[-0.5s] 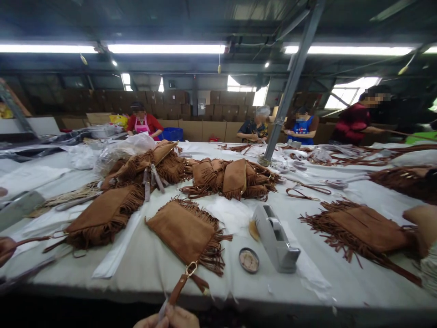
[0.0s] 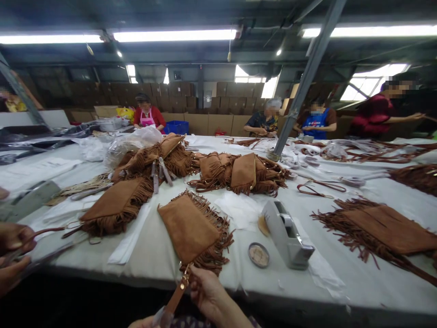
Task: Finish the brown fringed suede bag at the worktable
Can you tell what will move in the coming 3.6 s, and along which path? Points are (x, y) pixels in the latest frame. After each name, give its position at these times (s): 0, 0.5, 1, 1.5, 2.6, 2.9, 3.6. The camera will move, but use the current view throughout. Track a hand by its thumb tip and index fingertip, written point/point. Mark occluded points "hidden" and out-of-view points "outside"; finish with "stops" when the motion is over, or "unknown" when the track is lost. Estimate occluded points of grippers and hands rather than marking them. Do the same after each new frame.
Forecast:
brown fringed suede bag with wrist strap: (190, 230) (190, 229) (189, 234) (184, 238) stops
clear plastic strap sleeve: (175, 304) (174, 305) (177, 291) (158, 303) (154, 295) (153, 299) (158, 296)
right hand: (191, 261)/(189, 270) (188, 267)/(188, 277) (191, 270)/(188, 283) (175, 280)/(171, 284) (158, 282)/(160, 300) (159, 283)/(160, 298) (160, 284)/(160, 293)

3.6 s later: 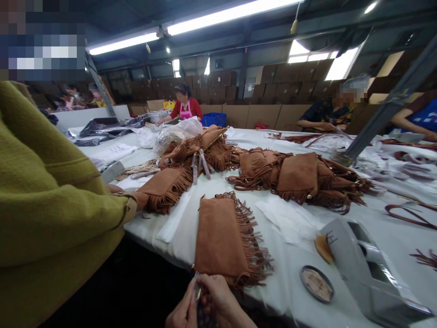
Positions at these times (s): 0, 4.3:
clear plastic strap sleeve: (197, 290) (208, 284)
right hand: (199, 278)/(199, 288) (207, 280)/(214, 300)

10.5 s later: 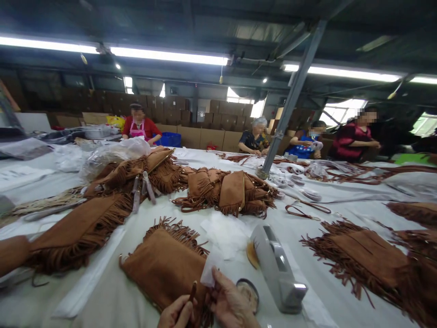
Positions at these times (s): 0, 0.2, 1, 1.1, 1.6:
small piece of white tissue paper: (210, 271) (209, 270) (202, 270) (203, 269) (201, 277)
right hand: (214, 268)/(213, 270) (211, 269)/(212, 270) (202, 274)/(198, 275) (204, 274)/(199, 279) (205, 272)/(202, 283)

